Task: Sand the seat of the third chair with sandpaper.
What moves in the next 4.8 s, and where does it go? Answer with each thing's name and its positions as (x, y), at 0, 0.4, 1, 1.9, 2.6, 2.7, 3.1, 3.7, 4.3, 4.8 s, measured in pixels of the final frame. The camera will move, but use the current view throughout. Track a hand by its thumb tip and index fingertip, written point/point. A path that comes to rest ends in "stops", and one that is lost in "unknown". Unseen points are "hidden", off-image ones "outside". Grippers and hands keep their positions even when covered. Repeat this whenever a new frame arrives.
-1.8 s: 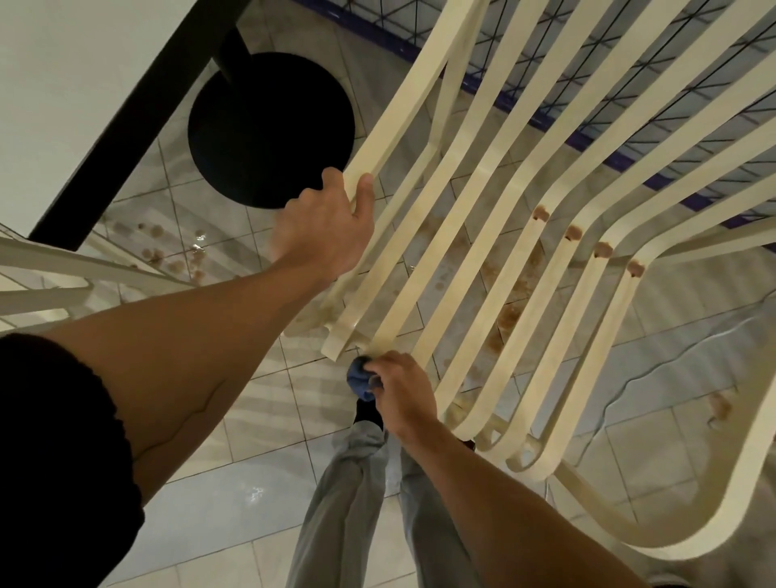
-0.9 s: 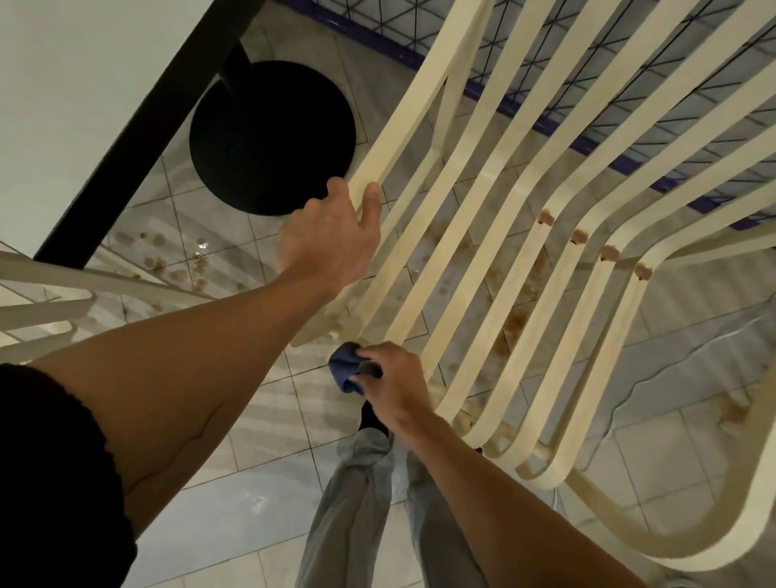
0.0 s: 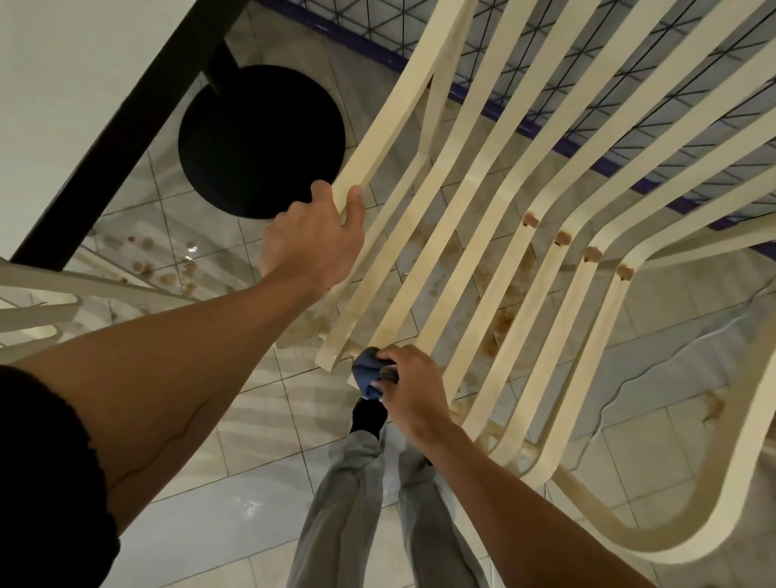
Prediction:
blue folded sandpaper: (370, 372) (364, 383) (401, 363) (534, 248) (534, 205) (529, 210) (528, 213) (526, 212) (521, 233) (500, 272)
left hand: (356, 189)/(323, 197) (356, 189)/(322, 196) (359, 189)/(320, 197) (477, 243)/(443, 198) (476, 279)/(448, 219) stops
right hand: (385, 377)/(378, 351) (378, 386)/(366, 367) (409, 368)/(409, 346) (549, 255)/(546, 245) (557, 215)/(540, 209) (549, 214)/(534, 209) (548, 213)/(539, 197) (548, 214)/(538, 204) (542, 235)/(529, 225) (520, 276)/(505, 261)

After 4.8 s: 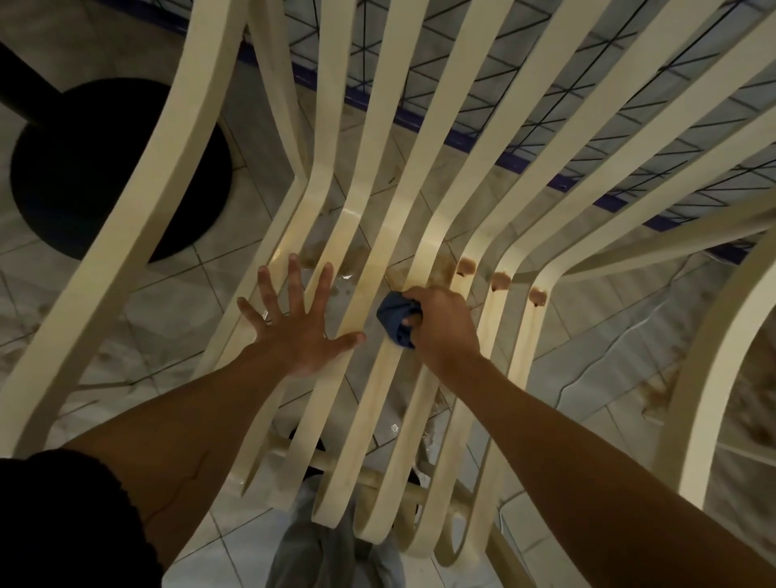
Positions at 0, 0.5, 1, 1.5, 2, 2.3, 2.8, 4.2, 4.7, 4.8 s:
blue folded sandpaper: (398, 319) (407, 293) (395, 332) (393, 340) (385, 353) (384, 347) (393, 333) (364, 420) (345, 466) (338, 483)
left hand: (367, 337)/(322, 263) (368, 338)/(323, 263) (366, 337)/(322, 263) (366, 336)/(324, 266) (362, 334)/(325, 267) (361, 336)/(324, 267) (362, 337)/(324, 267) (320, 411)/(313, 358) stops
right hand: (420, 321)/(402, 304) (430, 296)/(417, 275) (416, 332)/(402, 317) (411, 344)/(401, 319) (407, 347)/(392, 335) (402, 348)/(389, 325) (413, 339)/(401, 320) (374, 426)/(371, 389) (354, 477)/(349, 438) (351, 505)/(347, 464)

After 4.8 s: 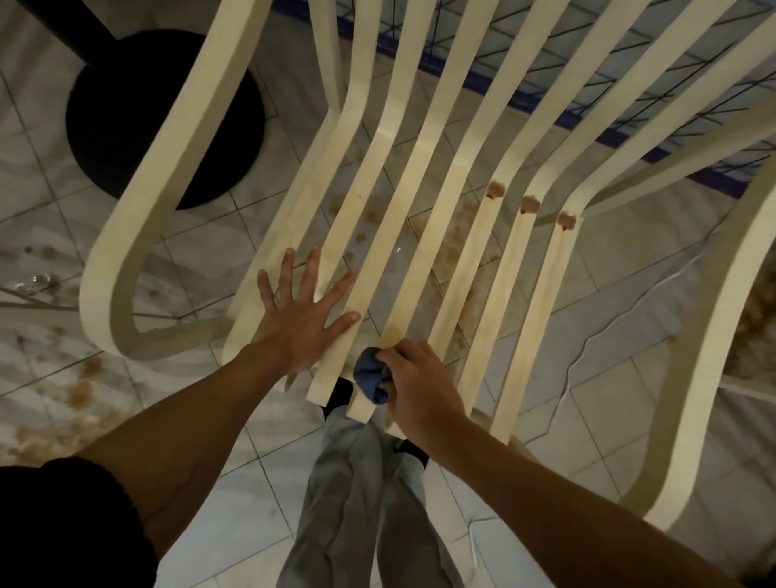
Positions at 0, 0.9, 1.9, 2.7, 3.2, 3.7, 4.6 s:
blue folded sandpaper: (371, 375) (374, 359) (320, 391) (355, 400) (493, 209) (493, 170) (464, 222)
left hand: (354, 311)/(349, 265) (335, 297)/(324, 252) (295, 306)/(309, 256) (343, 281)/(335, 244) (429, 254)/(417, 212) stops
right hand: (382, 394)/(379, 360) (385, 363)/(379, 342) (330, 386)/(321, 366) (367, 401)/(360, 377) (509, 217)/(500, 195) (517, 182)/(500, 168) (481, 225)/(475, 209)

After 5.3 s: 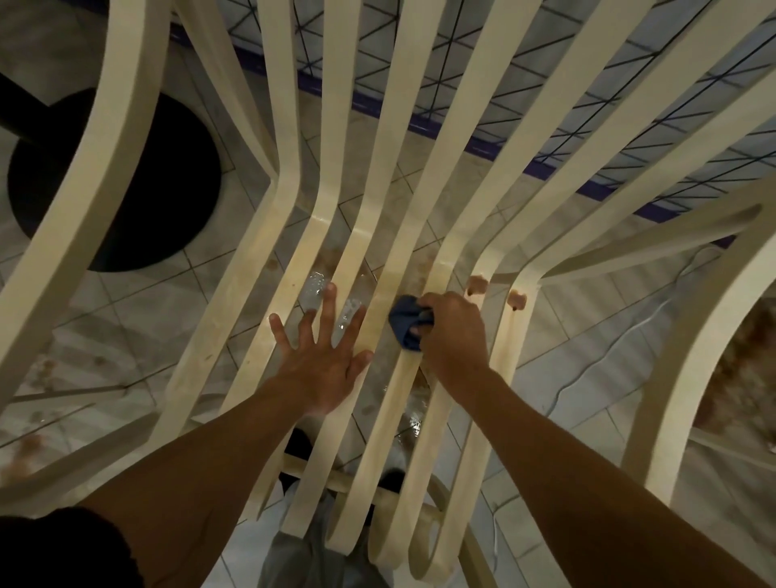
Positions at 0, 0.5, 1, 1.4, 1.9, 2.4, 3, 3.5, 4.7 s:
blue folded sandpaper: (409, 321) (423, 286) (421, 301) (422, 308) (414, 337) (404, 374) (395, 391) (381, 420) (392, 436)
left hand: (371, 347)/(361, 300) (371, 346)/(360, 300) (363, 354)/(360, 310) (365, 359)/(366, 311) (366, 360)/(367, 311) (367, 361)/(368, 312) (367, 363)/(367, 311) (368, 363)/(368, 312) (346, 368)/(355, 344)
right hand: (424, 324)/(417, 300) (437, 288)/(423, 259) (432, 305)/(420, 276) (441, 307)/(420, 284) (437, 339)/(415, 312) (429, 373)/(406, 344) (416, 393)/(395, 363) (399, 426)/(381, 390) (398, 427)/(402, 402)

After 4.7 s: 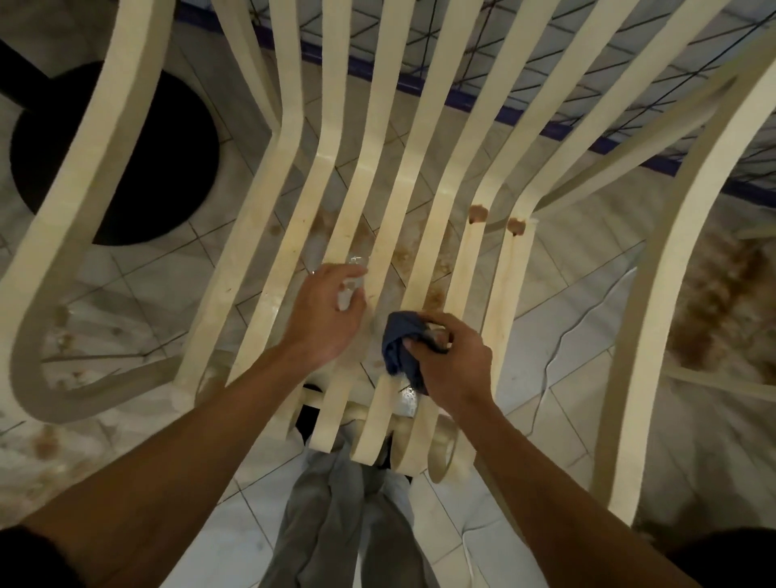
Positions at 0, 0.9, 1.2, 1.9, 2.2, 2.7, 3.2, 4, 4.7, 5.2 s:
blue folded sandpaper: (407, 346) (401, 348) (403, 334) (392, 358) (383, 446) (413, 334) (433, 238) (475, 234) (485, 204) (492, 219)
left hand: (360, 289)/(367, 266) (390, 357)/(406, 321) (389, 343)/(404, 313) (378, 370)/(389, 337) (361, 464)/(386, 441) (396, 340)/(412, 318) (427, 253)/(436, 228) (463, 237)/(467, 229) (474, 206)/(479, 199) (477, 220)/(483, 223)
right hand: (412, 337)/(414, 315) (443, 375)/(448, 320) (442, 374)/(444, 321) (443, 372)/(445, 322) (445, 375)/(447, 324) (443, 372)/(445, 324) (536, 234)/(529, 198) (641, 232)/(653, 158) (670, 224)/(736, 149) (682, 216)/(735, 148)

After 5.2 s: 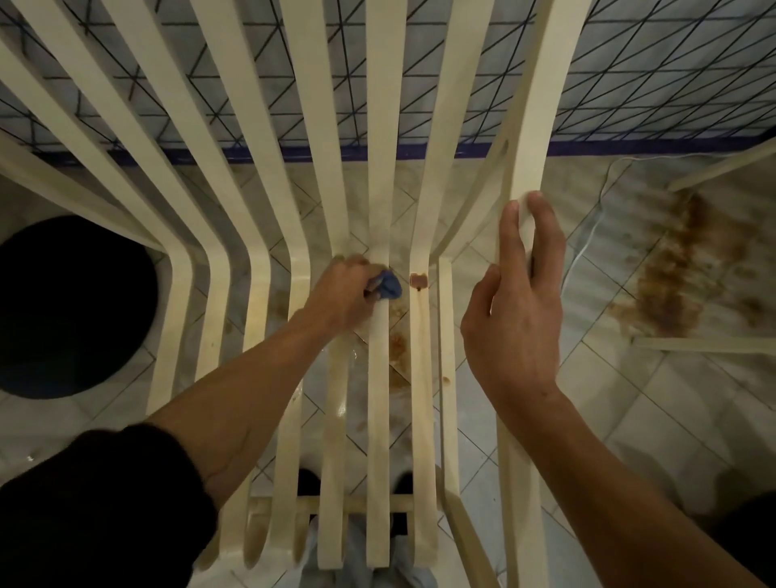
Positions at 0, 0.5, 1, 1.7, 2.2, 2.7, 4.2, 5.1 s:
blue folded sandpaper: (386, 286) (385, 319) (383, 359) (374, 343) (377, 359) (374, 374) (387, 500) (335, 439)
left hand: (372, 291)/(377, 293) (379, 322)/(389, 316) (378, 363)/(389, 344) (365, 358)/(361, 346) (367, 371)/(359, 364) (367, 386)/(364, 370) (376, 511)/(387, 476) (321, 462)/(331, 423)
right hand: (507, 271)/(523, 203) (507, 274)/(524, 203) (506, 271)/(520, 201) (503, 314)/(517, 251) (494, 308)/(515, 252) (501, 316)/(516, 248) stops

